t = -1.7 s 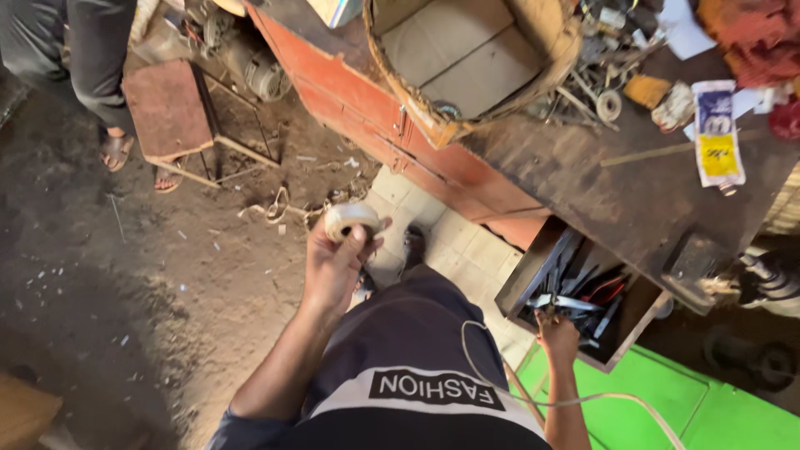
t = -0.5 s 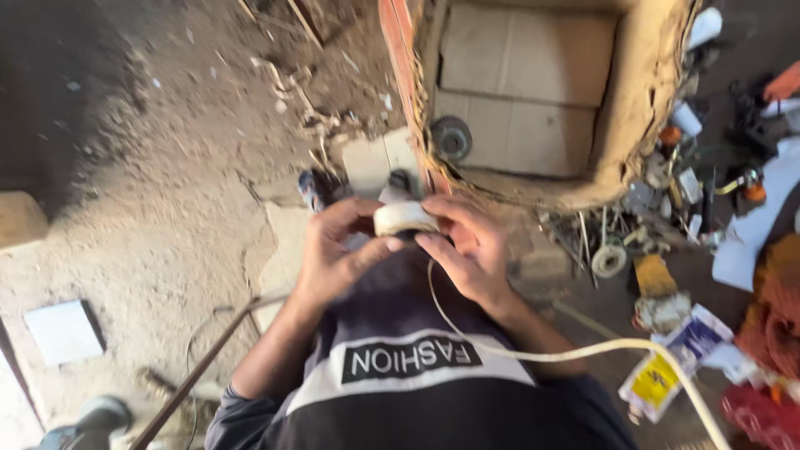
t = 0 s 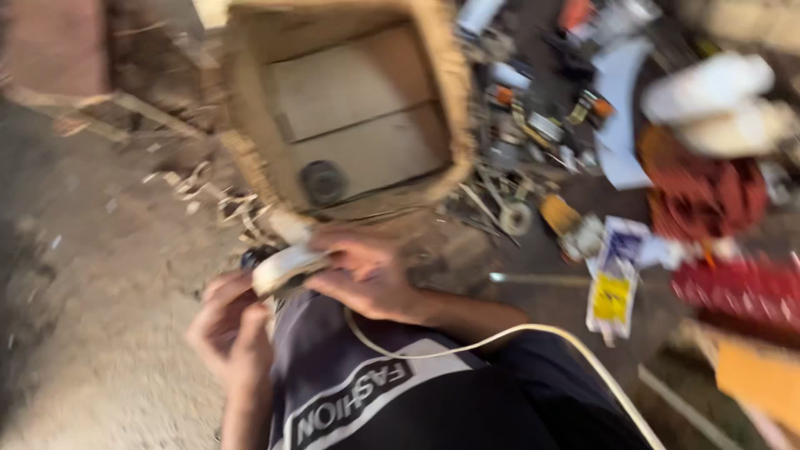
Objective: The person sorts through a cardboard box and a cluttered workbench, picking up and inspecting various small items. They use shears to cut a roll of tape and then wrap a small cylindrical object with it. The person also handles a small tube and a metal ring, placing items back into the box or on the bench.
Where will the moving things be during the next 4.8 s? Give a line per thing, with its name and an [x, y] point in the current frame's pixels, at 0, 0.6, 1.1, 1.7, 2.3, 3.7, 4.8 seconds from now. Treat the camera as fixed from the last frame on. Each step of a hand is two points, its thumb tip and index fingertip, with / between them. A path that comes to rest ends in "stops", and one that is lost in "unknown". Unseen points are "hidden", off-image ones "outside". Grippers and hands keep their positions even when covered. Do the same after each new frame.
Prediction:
white cloth tape roll: [290, 269] [322, 246] [348, 254] [257, 224] [245, 240] [239, 261] [237, 239]
white cloth tape roll with loose tail: hidden hidden hidden outside [374, 62] [273, 238] [267, 227]
left hand: [267, 301]/[256, 283] [307, 266]/[286, 248] [350, 292]/[339, 218] [250, 252]/[232, 196] [256, 273]/[215, 213] [256, 293]/[211, 225] [275, 275]/[216, 206]
right hand: [318, 282]/[313, 246] [354, 256]/[356, 226] [371, 266]/[343, 227] outside [386, 129]/[422, 132] [278, 276]/[266, 219] [272, 259]/[245, 223]

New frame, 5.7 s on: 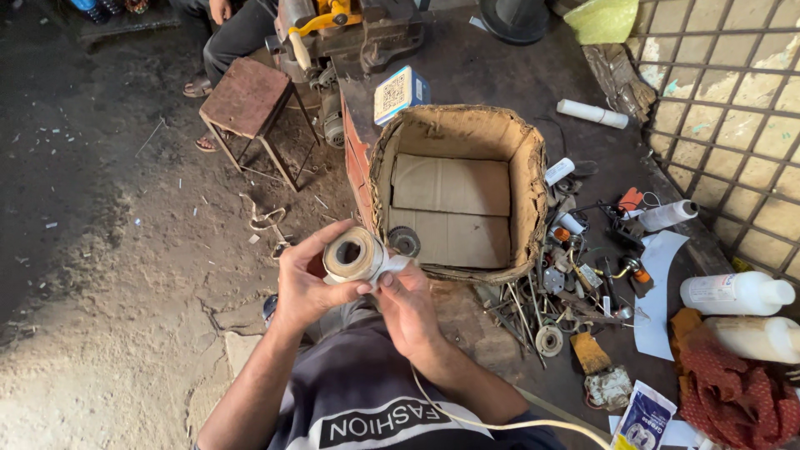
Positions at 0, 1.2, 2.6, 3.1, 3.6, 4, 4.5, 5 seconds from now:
white cloth tape roll: [351, 255] [350, 301] [369, 310] [355, 281] [355, 265] [365, 264] [375, 260] [379, 249]
white cloth tape roll with loose tail: [372, 265] [358, 288] [361, 286] [351, 262] [354, 245] [372, 247] [397, 246] [404, 244]
left hand: [367, 288]/[351, 223] [368, 324]/[374, 267] [362, 315]/[378, 276] [331, 267]/[368, 246] [324, 244]/[373, 237] [353, 237]/[374, 240] [361, 275]/[354, 260] [369, 283]/[364, 269]
right hand: [390, 277]/[371, 259] [389, 294]/[372, 284] [367, 279]/[365, 269] [369, 253]/[338, 267] [384, 237]/[327, 243] [385, 285]/[351, 268] [396, 278]/[372, 211] [391, 283]/[383, 217]

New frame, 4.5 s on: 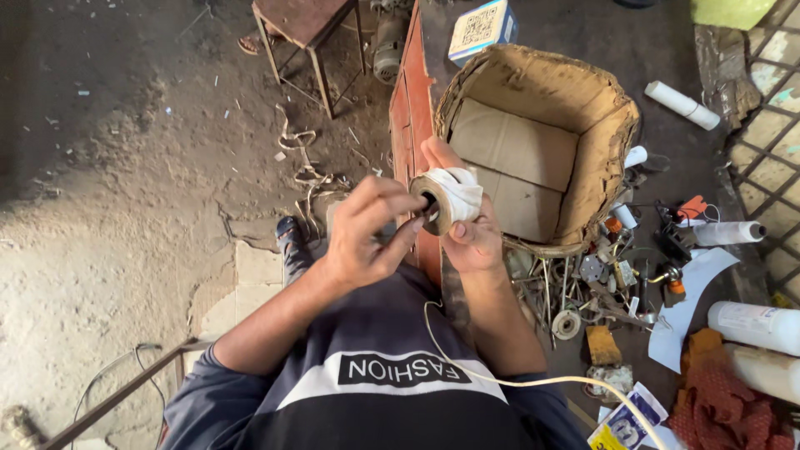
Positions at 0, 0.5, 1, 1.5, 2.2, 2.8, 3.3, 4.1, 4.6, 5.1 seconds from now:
white cloth tape roll: [432, 204] [441, 193] [444, 193] [461, 203] [460, 219] [476, 207] [462, 210] [407, 238] [424, 262] [394, 199]
white cloth tape roll with loose tail: [461, 195] [469, 195] [472, 195] [485, 208] [483, 224] [499, 215] [486, 213] [435, 236] [440, 241] [391, 174]
left hand: [415, 216]/[414, 198] [423, 227]/[425, 211] [428, 214]/[431, 199] [432, 225]/[457, 203] [426, 253]/[429, 232] [304, 187]/[342, 173] [389, 222]/[401, 209] [397, 241]/[444, 177] [405, 214]/[449, 213] [355, 169]/[397, 149]
right hand: [455, 229]/[440, 149] [448, 232]/[452, 159] [453, 223]/[447, 165] [457, 232]/[460, 174] [456, 247]/[462, 175] [459, 236]/[491, 173] [452, 250]/[465, 179] [435, 288]/[418, 259] [453, 288]/[422, 261] [398, 232]/[419, 192]

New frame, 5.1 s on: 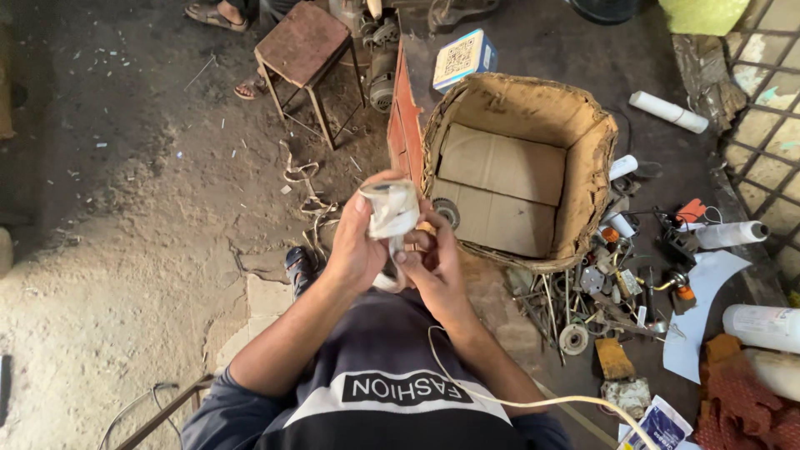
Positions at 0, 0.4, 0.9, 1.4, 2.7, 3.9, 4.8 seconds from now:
white cloth tape roll: [394, 222] [376, 203] [384, 219] [382, 239] [384, 256] stops
white cloth tape roll with loose tail: [390, 199] [369, 183] [396, 201] [398, 230] [402, 249] [407, 251] [407, 253]
left hand: [355, 197]/[394, 175] [355, 179]/[369, 157] [404, 224]/[390, 176] [423, 259]/[408, 200] [419, 277]/[417, 222] [426, 275]/[415, 219] [424, 283]/[415, 222]
right hand: [401, 252]/[419, 214] [414, 272]/[424, 259] [433, 214]/[433, 206] [442, 218]/[422, 208] [421, 250]/[421, 245] [396, 284]/[416, 250] [413, 280]/[424, 267]

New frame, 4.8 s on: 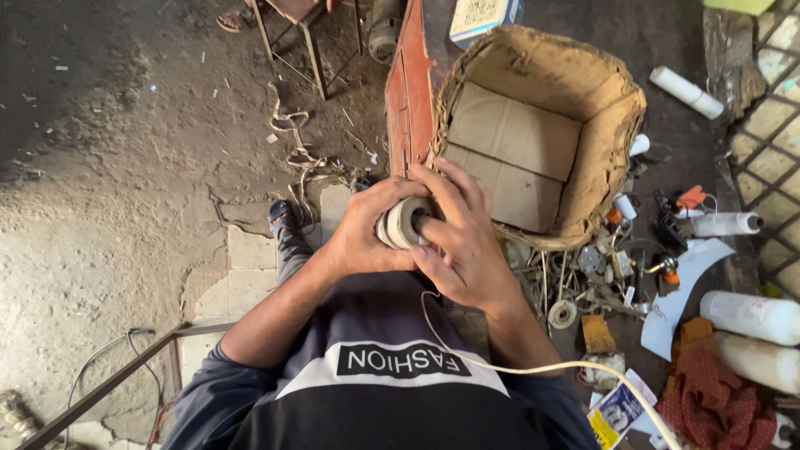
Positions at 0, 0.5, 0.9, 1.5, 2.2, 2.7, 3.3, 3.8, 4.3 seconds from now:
white cloth tape roll: [389, 228] [381, 196] [373, 169] [362, 171] [362, 185] [354, 210] stops
white cloth tape roll with loose tail: [411, 222] [372, 169] [367, 146] [352, 147] [356, 161] [357, 186] [361, 193] [360, 194] [362, 185]
left hand: [426, 256]/[422, 190] [379, 191]/[391, 150] [337, 140]/[373, 122] [337, 154]/[363, 122] [370, 175]/[378, 139] [369, 222]/[380, 166] [370, 235]/[387, 174] [370, 233]/[388, 172] [375, 227]/[378, 156]
right hand: [417, 253]/[426, 239] [506, 215]/[474, 187] [368, 192]/[384, 174] [393, 214]/[401, 197] [419, 224]/[412, 218] [415, 238]/[429, 234] [412, 258]/[422, 255] [419, 258]/[422, 254] [409, 265]/[416, 257]

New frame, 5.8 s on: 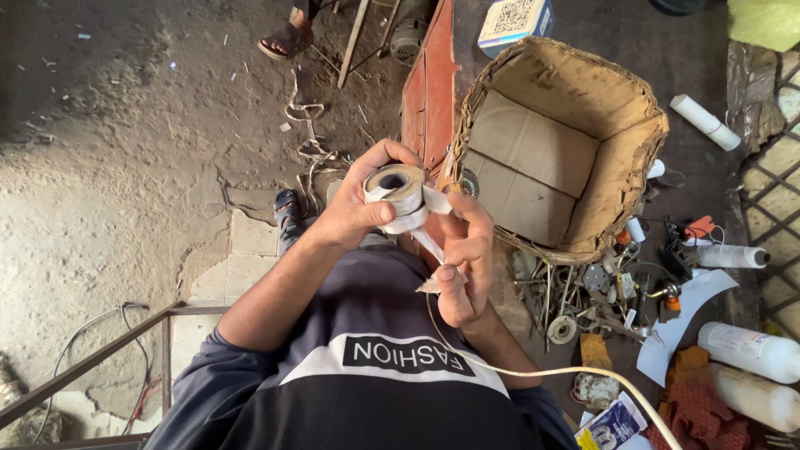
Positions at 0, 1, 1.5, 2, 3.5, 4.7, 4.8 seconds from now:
white cloth tape roll with loose tail: [394, 186] [405, 194] [409, 211] [422, 211] [390, 205] [378, 211] [379, 210]
left hand: [389, 215]/[412, 164] [418, 222]/[412, 167] [420, 251]/[424, 180] [434, 247]/[430, 182] [387, 212]/[401, 178] [391, 211]/[389, 181] [392, 211]/[389, 180]
right hand: [448, 261]/[445, 255] [444, 234]/[458, 233] [430, 219]/[428, 217] [434, 215]/[437, 217] [432, 233]/[451, 197] [411, 219]/[406, 223] [412, 218]/[410, 224]

